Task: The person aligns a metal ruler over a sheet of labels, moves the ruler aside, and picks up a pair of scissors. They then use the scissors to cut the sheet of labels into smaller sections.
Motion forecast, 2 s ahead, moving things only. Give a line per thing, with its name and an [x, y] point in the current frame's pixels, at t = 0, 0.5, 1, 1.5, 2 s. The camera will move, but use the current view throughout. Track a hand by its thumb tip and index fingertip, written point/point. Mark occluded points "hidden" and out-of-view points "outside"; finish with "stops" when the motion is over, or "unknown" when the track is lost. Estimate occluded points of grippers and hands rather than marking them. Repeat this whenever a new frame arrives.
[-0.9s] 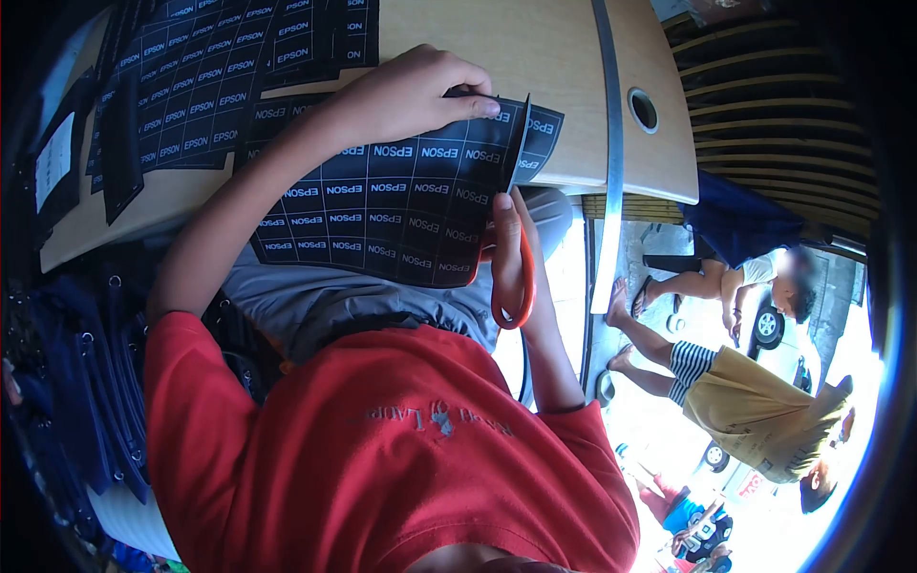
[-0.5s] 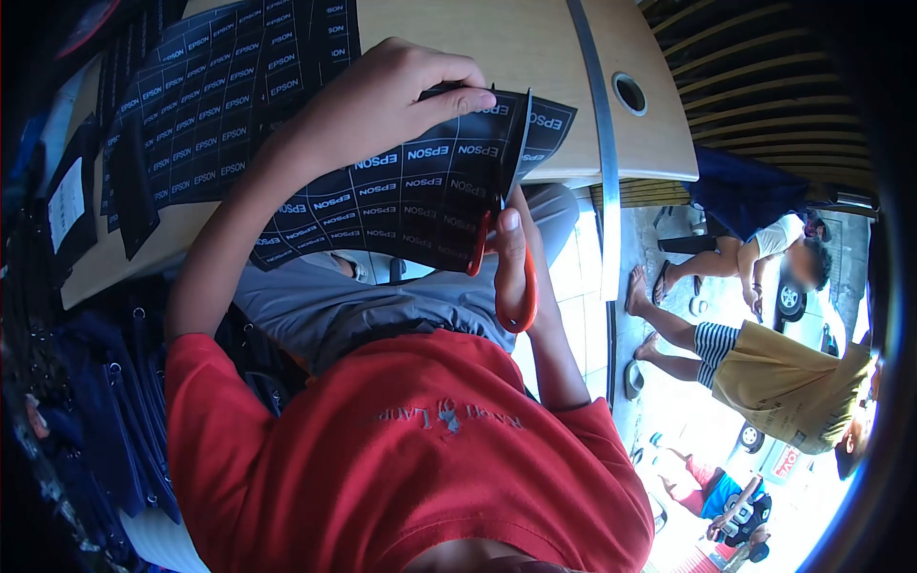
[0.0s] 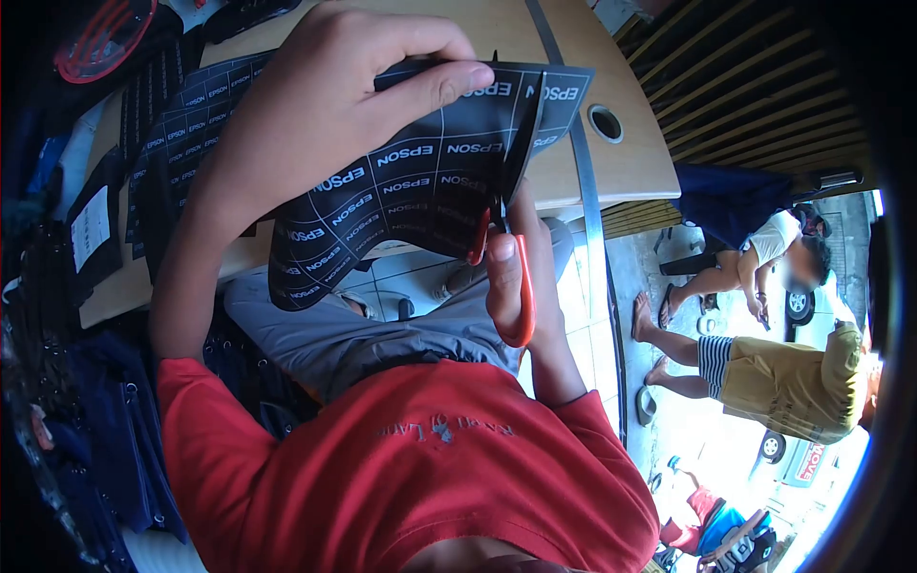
left hand: [475, 89]/[452, 71] [480, 82]/[460, 60] [483, 80]/[462, 59] [472, 73]/[462, 51] [492, 72]/[473, 55]
right hand: [493, 235]/[486, 188] [493, 233]/[484, 185] [501, 215]/[488, 204] [502, 228]/[490, 201] [505, 226]/[491, 209]

